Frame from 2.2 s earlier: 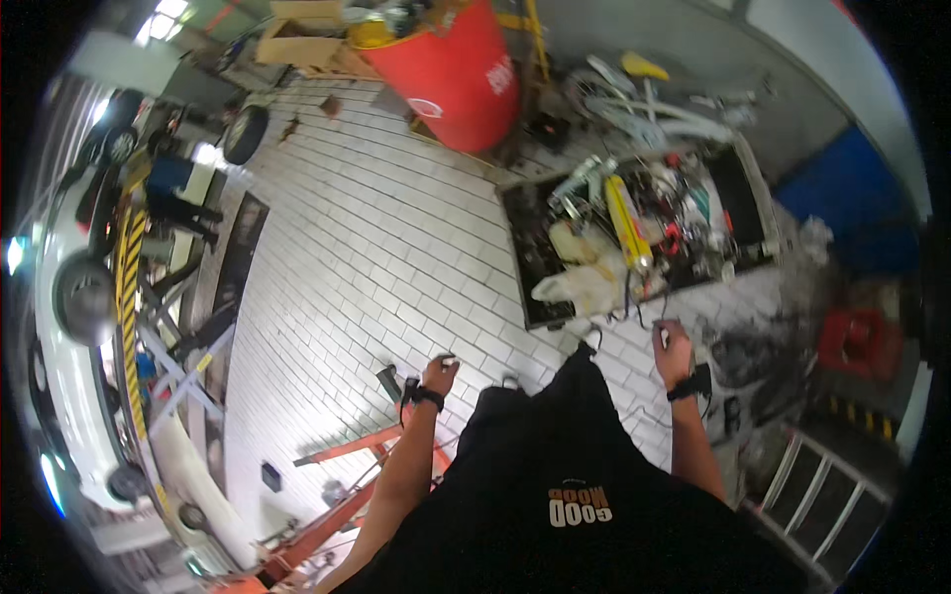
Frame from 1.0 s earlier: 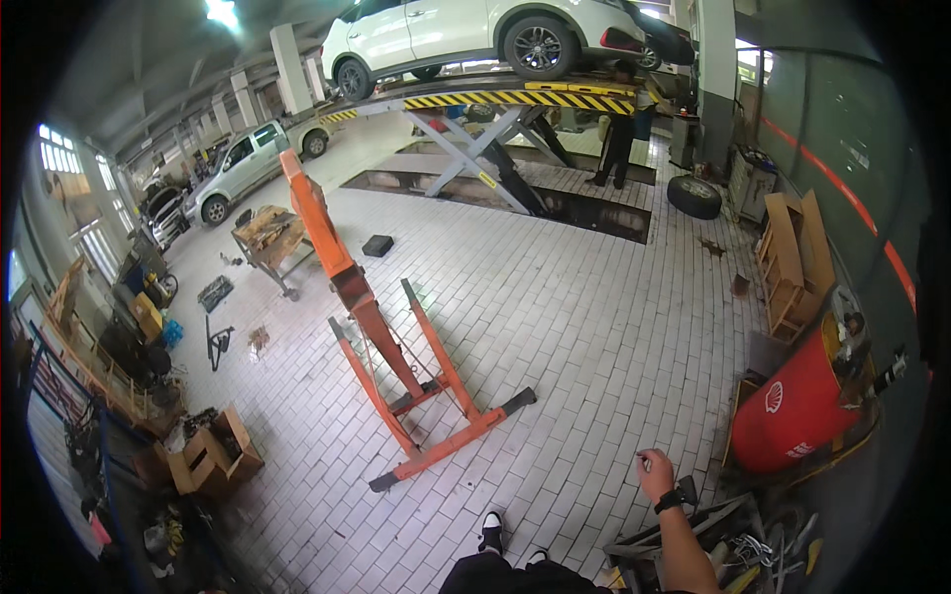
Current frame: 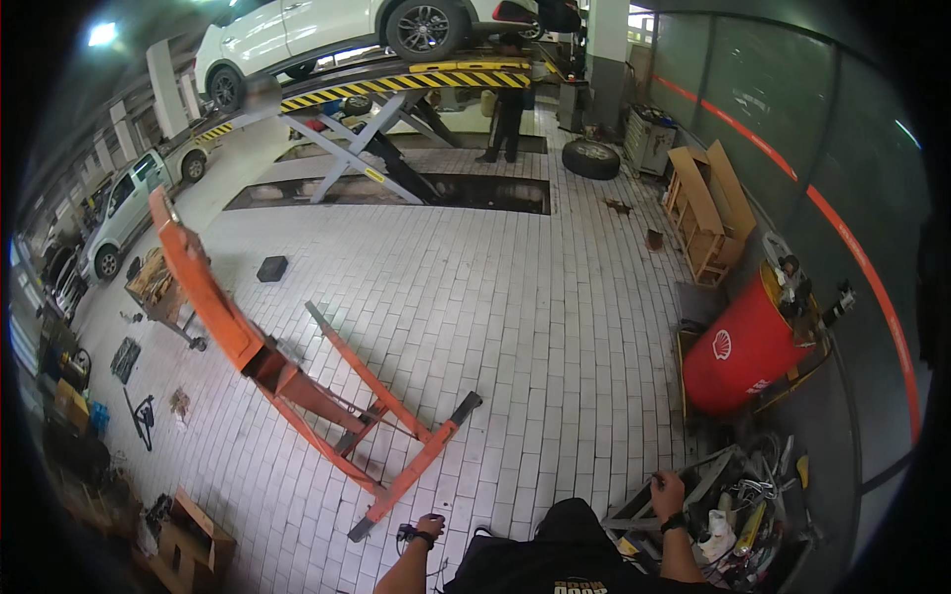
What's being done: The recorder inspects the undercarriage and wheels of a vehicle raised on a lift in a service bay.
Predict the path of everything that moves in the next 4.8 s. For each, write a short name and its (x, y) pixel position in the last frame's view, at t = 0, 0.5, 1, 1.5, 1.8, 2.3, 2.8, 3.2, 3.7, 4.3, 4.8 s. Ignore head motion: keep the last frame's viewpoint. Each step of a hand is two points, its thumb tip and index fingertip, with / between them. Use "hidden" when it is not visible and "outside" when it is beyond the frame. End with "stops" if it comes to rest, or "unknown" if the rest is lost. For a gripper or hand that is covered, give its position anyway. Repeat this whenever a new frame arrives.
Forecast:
left hand: (444, 517)/(443, 517) (451, 501)/(450, 506) (470, 416)/(469, 423) (497, 325)/(496, 331) (490, 290)/(487, 295) (477, 304)/(477, 309) (436, 271)/(437, 276) (392, 227)/(392, 231) (368, 224)/(370, 230) (348, 228)/(350, 234) (334, 200)/(335, 204)
right hand: (655, 481)/(657, 474) (658, 434)/(659, 430) (653, 349)/(653, 346) (654, 396)/(657, 398) (643, 357)/(645, 359) (603, 252)/(604, 255) (532, 207)/(533, 212) (522, 201)/(524, 204) (459, 187)/(461, 190) (440, 164)/(441, 166) (425, 149)/(426, 149)

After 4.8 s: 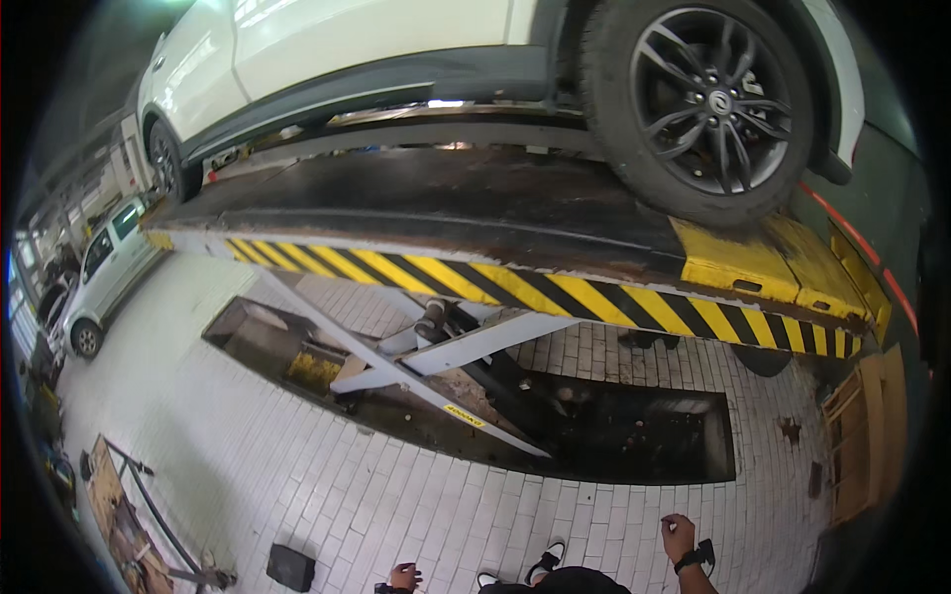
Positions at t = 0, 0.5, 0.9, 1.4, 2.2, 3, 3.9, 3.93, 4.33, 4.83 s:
left hand: (411, 565)/(413, 562) (432, 509)/(432, 501) (482, 424)/(476, 416) (472, 341)/(472, 326) (488, 265)/(492, 245) (509, 257)/(515, 236) (506, 264)/(517, 234) stops
right hand: (667, 524)/(666, 521) (675, 491)/(675, 487) (698, 473)/(698, 468) (740, 404)/(740, 398) (762, 295)/(767, 283) (750, 293)/(755, 280) stops

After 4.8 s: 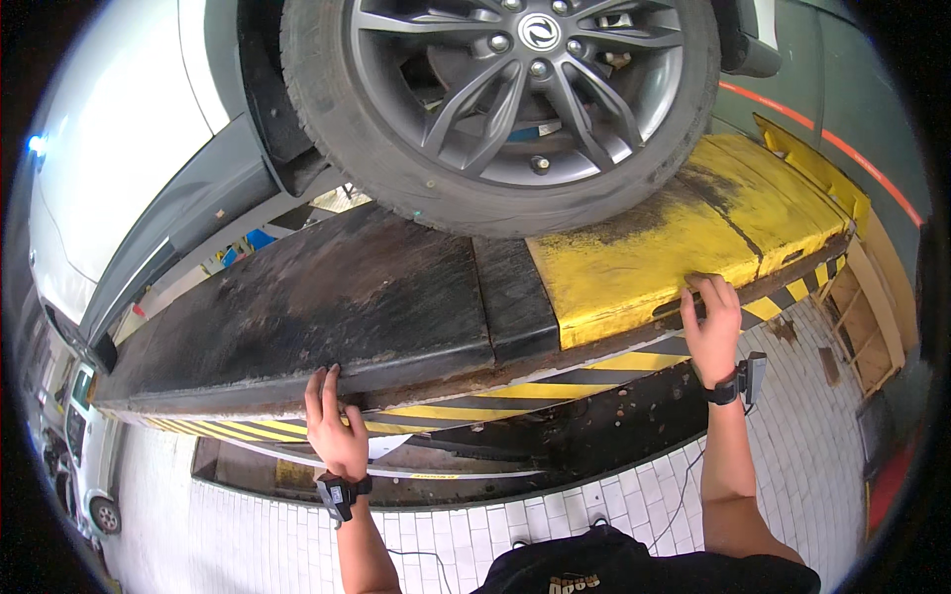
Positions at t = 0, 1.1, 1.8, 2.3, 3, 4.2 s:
left hand: (343, 411)/(334, 368) (361, 470)/(337, 441) (452, 531)/(449, 517) (429, 542)/(426, 530) (411, 537)/(406, 526) (401, 520)/(395, 505)
right hand: (690, 294)/(693, 282) (707, 341)/(712, 320) (618, 406)/(612, 393) (591, 411)/(582, 392) (581, 409)/(569, 390) (613, 420)/(621, 396)

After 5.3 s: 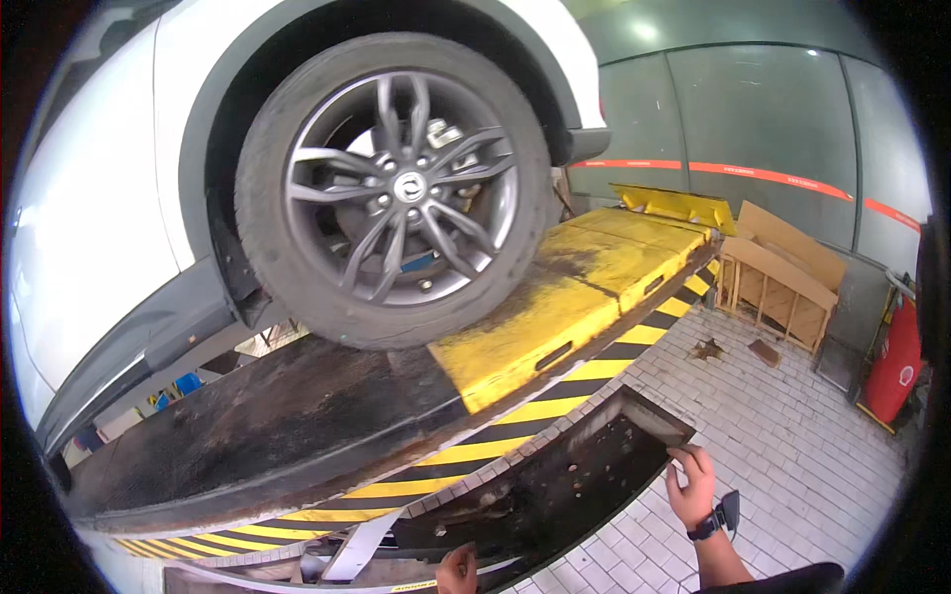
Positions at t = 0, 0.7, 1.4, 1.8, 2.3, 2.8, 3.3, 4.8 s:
left hand: (471, 558)/(468, 545) (729, 448)/(732, 439) (786, 353)/(788, 347) (763, 336)/(763, 329) (757, 300)/(755, 294) (743, 283)/(741, 277) (717, 288)/(712, 284) (684, 214)/(680, 209)
right hand: (671, 468)/(673, 453) (843, 477)/(846, 466) (886, 378)/(886, 371) (864, 343)/(863, 337) (844, 286)/(842, 283) (814, 262)/(811, 261) (758, 247)/(755, 246) (625, 231)/(622, 231)

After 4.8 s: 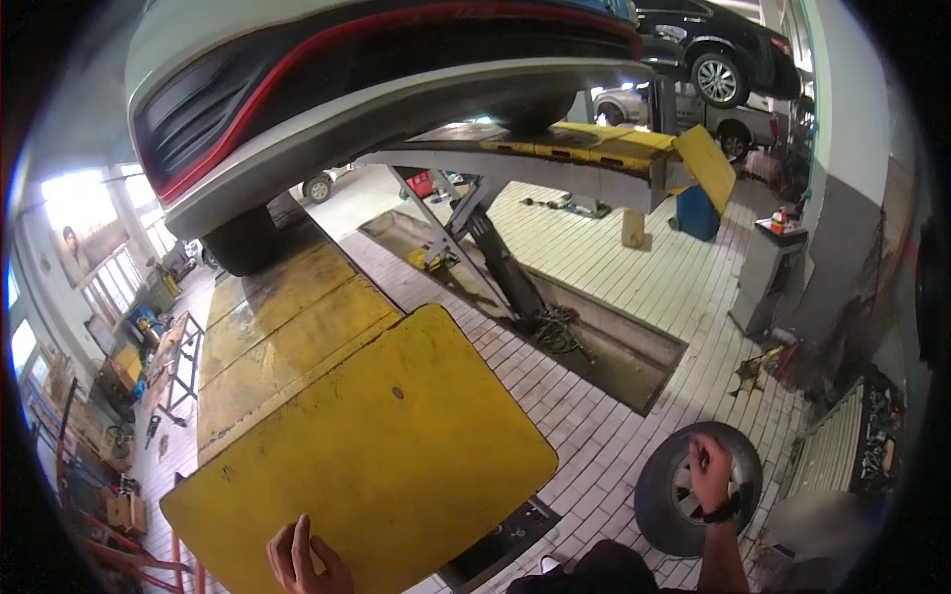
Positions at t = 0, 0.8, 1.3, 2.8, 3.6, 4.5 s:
left hand: (313, 536)/(304, 519) (361, 472)/(351, 450) (392, 439)/(376, 411) (336, 437)/(316, 409) (337, 446)/(316, 419) (333, 449)/(311, 421)
right hand: (693, 449)/(694, 441) (614, 360)/(609, 351) (614, 345)/(611, 338) (607, 400)/(606, 392) (610, 405)/(607, 397) (610, 415)/(607, 407)

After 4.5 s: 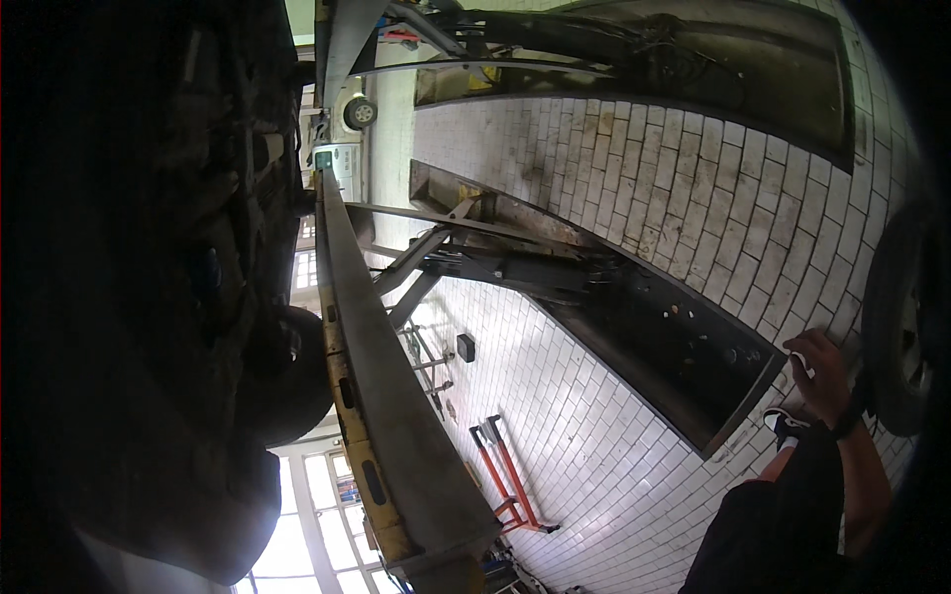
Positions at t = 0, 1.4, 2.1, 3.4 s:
right hand: (799, 360)/(793, 349) (810, 363)/(802, 354) (802, 371)/(798, 362) (785, 376)/(779, 362)

